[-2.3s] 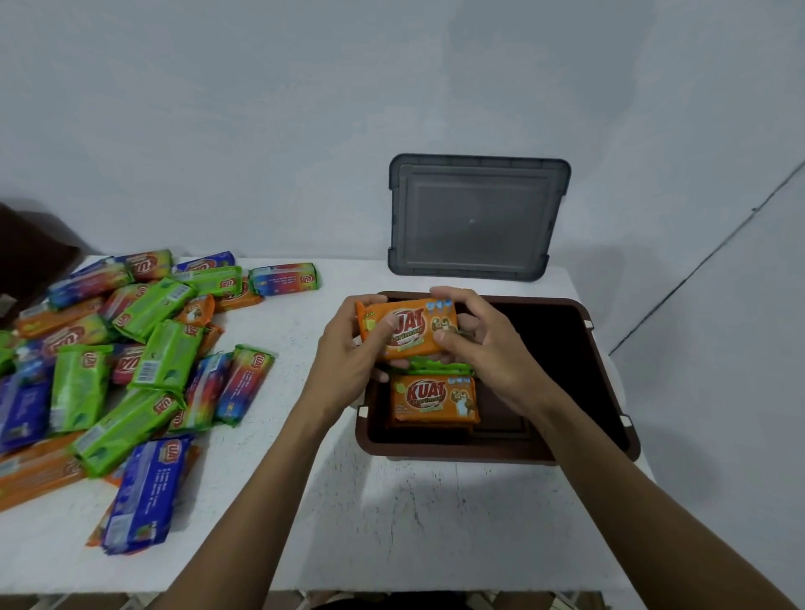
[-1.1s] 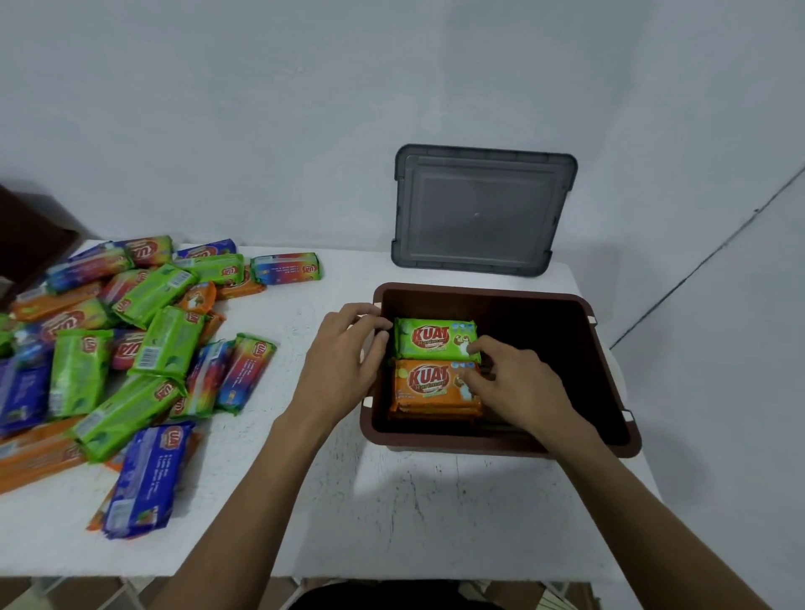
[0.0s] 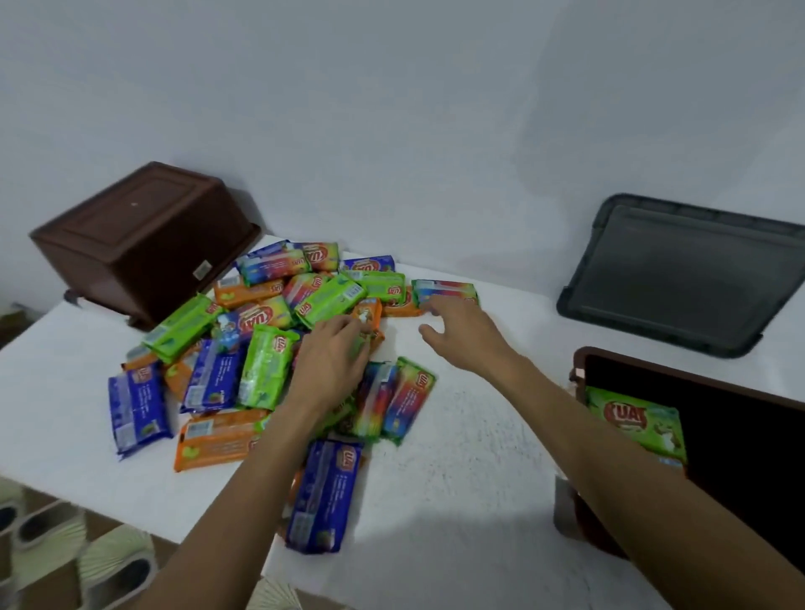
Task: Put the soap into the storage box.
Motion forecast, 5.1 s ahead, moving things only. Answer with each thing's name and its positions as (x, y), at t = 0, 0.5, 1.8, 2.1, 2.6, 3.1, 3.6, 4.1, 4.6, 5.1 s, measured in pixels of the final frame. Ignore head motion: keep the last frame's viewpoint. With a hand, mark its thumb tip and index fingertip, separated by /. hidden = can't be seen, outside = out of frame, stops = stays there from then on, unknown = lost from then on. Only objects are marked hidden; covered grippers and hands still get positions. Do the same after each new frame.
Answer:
green soap pack: (376, 285) (377, 284) (517, 301) (609, 335) (715, 385) (715, 420) (663, 414) (650, 420) stops
orange soap pack: (367, 313) (367, 313) hidden hidden (449, 270) (580, 333) (597, 361) (604, 361) (689, 385) (765, 425)
left hand: (366, 343)/(367, 331) (381, 326)/(371, 292) (385, 333)/(381, 298) (383, 292)/(383, 284) (446, 284)/(452, 267) (549, 329)/(559, 305) (564, 358)/(569, 336) (571, 354)/(575, 331) (665, 370)/(659, 326) (674, 361)/(703, 348)
right hand: (423, 324)/(422, 307) (383, 301)/(388, 266) (545, 290)/(541, 301) (640, 334)/(635, 333) (702, 413)/(698, 362) (724, 414)/(744, 369) (687, 417)/(679, 386) (685, 422)/(680, 393) (729, 396)/(715, 359) outside/(731, 383)

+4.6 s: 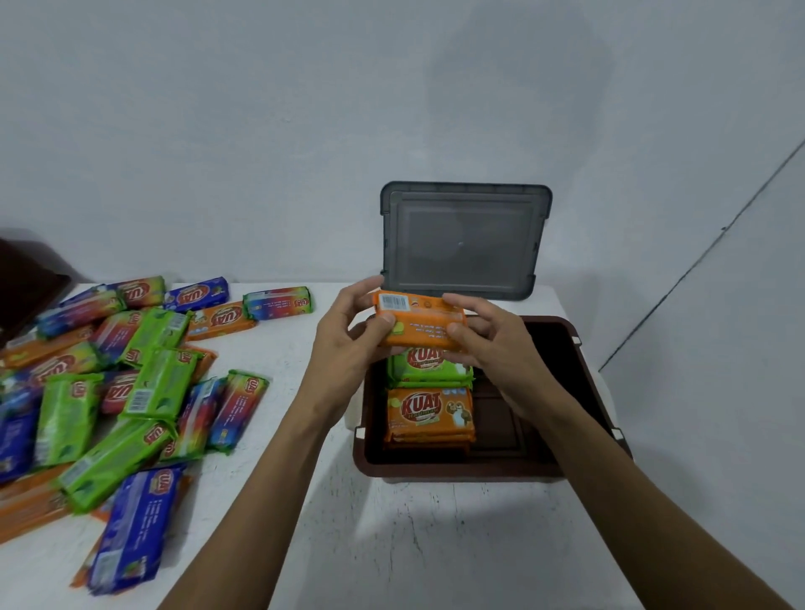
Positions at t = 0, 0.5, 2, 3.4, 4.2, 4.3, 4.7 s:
orange soap pack: (419, 319) (476, 335) (426, 403) stops
rainbow soap pack: (237, 410) (237, 410) (237, 410) (237, 410) (233, 393) (237, 376) (225, 356)
left hand: (389, 311)/(382, 277) (395, 302)/(416, 287) (374, 357)/(378, 338) (169, 431)/(170, 413) (163, 427)/(166, 408) (167, 430)/(167, 409) (194, 420)/(189, 414)
right hand: (447, 320)/(442, 295) (493, 303)/(456, 311) (451, 389)/(445, 367) (241, 407)/(218, 371) (232, 395)/(235, 363) (227, 378)/(238, 357) (227, 324)/(237, 332)

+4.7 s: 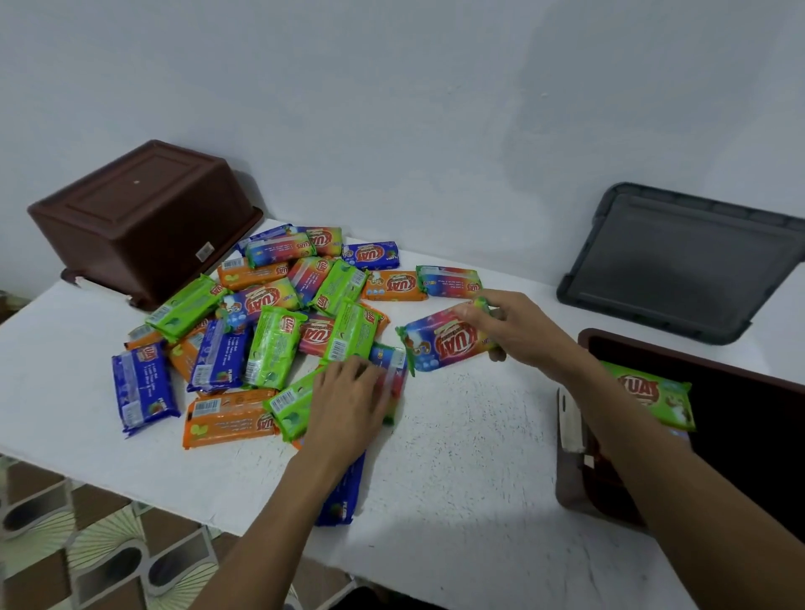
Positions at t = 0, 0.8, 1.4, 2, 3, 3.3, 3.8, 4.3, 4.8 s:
rainbow soap pack: (447, 337) (451, 326) (459, 332) (462, 333) (570, 322) (723, 353) outside outside (758, 438)
orange soap pack: (379, 321) (379, 321) (379, 321) (373, 318) (445, 289) (569, 306) (688, 369) (672, 357) (666, 368)
green soap pack: (352, 335) (357, 331) (390, 351) (407, 357) stops
left hand: (388, 384)/(380, 376) (377, 358)/(345, 323) (368, 327)/(367, 325) (392, 331)/(357, 307) (448, 283)/(436, 252) (548, 316)/(532, 283) (635, 344)/(664, 344) (619, 342)/(643, 322) (621, 355)/(633, 332)
right hand: (458, 306)/(455, 314) (470, 310)/(467, 304) (476, 313)/(474, 306) (480, 316)/(476, 310) (597, 317)/(595, 286) (740, 350)/(740, 317) outside (804, 434)/outside (755, 432)/(750, 410)

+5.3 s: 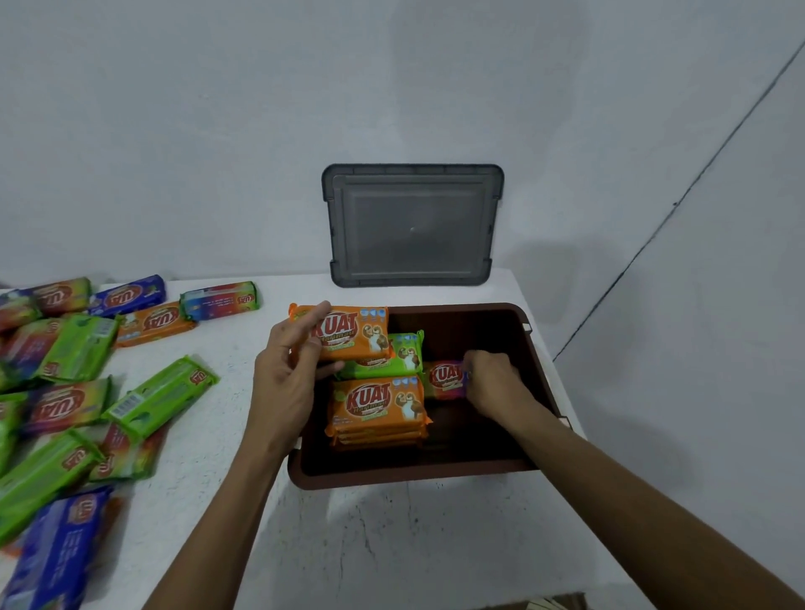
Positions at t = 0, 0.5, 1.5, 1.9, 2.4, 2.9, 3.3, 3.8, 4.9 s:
orange soap pack: (342, 332) (348, 330) (471, 394) (456, 411) (456, 421) stops
left hand: (312, 332)/(324, 305) (316, 326)/(329, 298) (331, 352)/(342, 328) (334, 355)/(340, 331) (338, 356)/(342, 332) (267, 362)/(273, 348) (151, 402)/(144, 382) (136, 403)/(137, 387) (170, 328)/(167, 296)
right hand: (459, 387)/(463, 366) (447, 332)/(440, 318) (481, 381)/(473, 358) (470, 405)/(460, 384) (466, 396)/(465, 373) (380, 300)/(377, 300) (225, 293)/(225, 283) (208, 315)/(196, 284) (220, 284)/(214, 263)

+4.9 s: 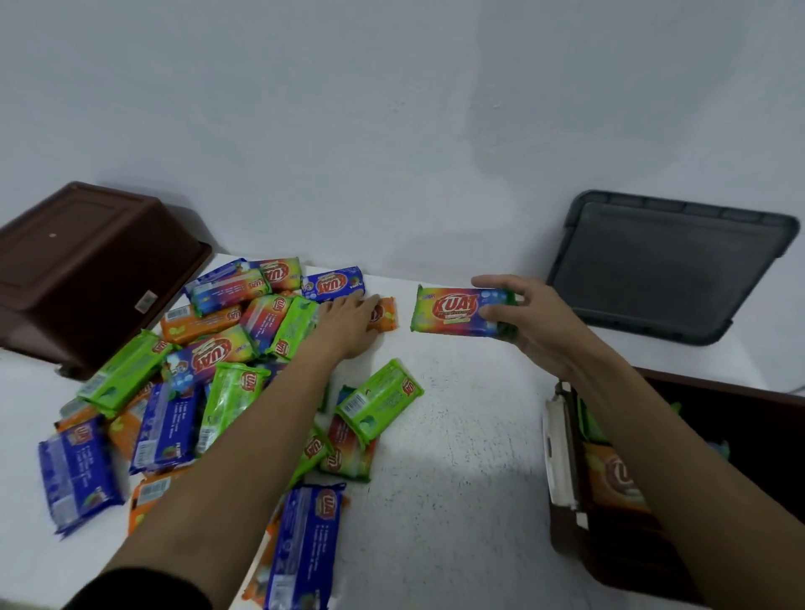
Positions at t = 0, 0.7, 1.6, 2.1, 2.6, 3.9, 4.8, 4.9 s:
rainbow soap pack: (463, 312) (630, 372) (744, 455) (710, 465) stops
orange soap pack: (370, 314) (437, 290) (637, 401) (636, 401) (676, 418) (715, 510) stops
left hand: (377, 326)/(374, 293) (443, 291)/(428, 281) (642, 397)/(611, 364) (645, 397)/(614, 363) (679, 412)/(643, 375) (629, 421)/(619, 381) (608, 409)/(604, 384) (579, 406)/(577, 382)
right hand: (480, 310)/(473, 285) (669, 357)/(649, 339) (756, 449)/(740, 413) (726, 475)/(711, 446) (753, 432)/(745, 388) (746, 521)/(734, 496) (746, 421)/(729, 412) (721, 405)/(704, 400)

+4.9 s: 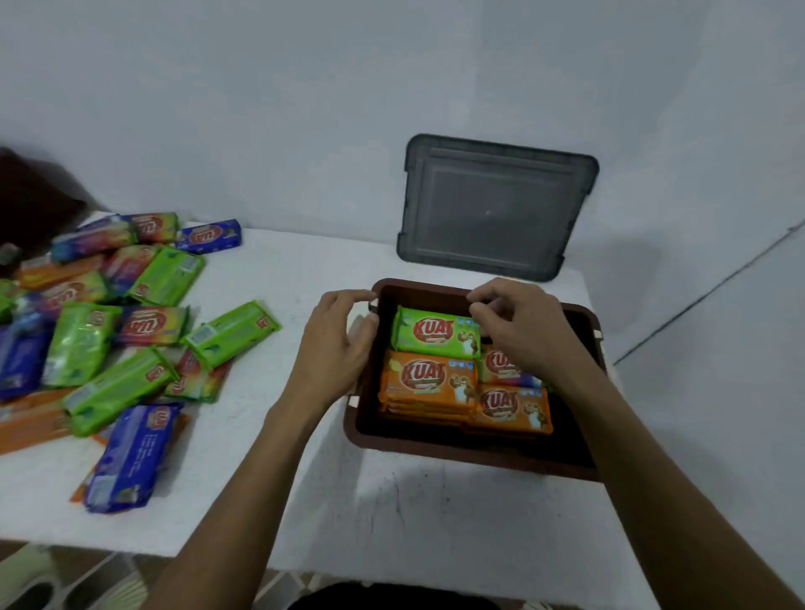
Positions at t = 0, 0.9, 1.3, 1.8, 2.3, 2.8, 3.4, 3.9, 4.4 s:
rainbow soap pack: (196, 376) (196, 376) (195, 374) (198, 341) (189, 341) (169, 346) (177, 352) (194, 348) (310, 323)
orange soap pack: hidden (104, 481) (104, 481) (104, 481) (150, 457) (158, 457) (145, 462) (130, 408) (226, 343)
blue soap pack: (132, 455) (132, 455) (132, 455) (135, 455) (197, 456) stops
left hand: (369, 313)/(374, 294) (124, 378)/(131, 358) (123, 375)/(131, 354) (106, 440)/(124, 367) (165, 436)/(131, 353) (156, 468)/(164, 392) (143, 475)/(147, 410) (127, 397)/(132, 374) (190, 327)/(188, 290)
right hand: (474, 301)/(468, 300) (212, 383)/(168, 352) (207, 389)/(168, 348) (200, 369)/(182, 318) (183, 377)/(178, 326) (156, 377)/(163, 329) (181, 377)/(170, 328) (201, 353)/(197, 321) (314, 318)/(327, 279)

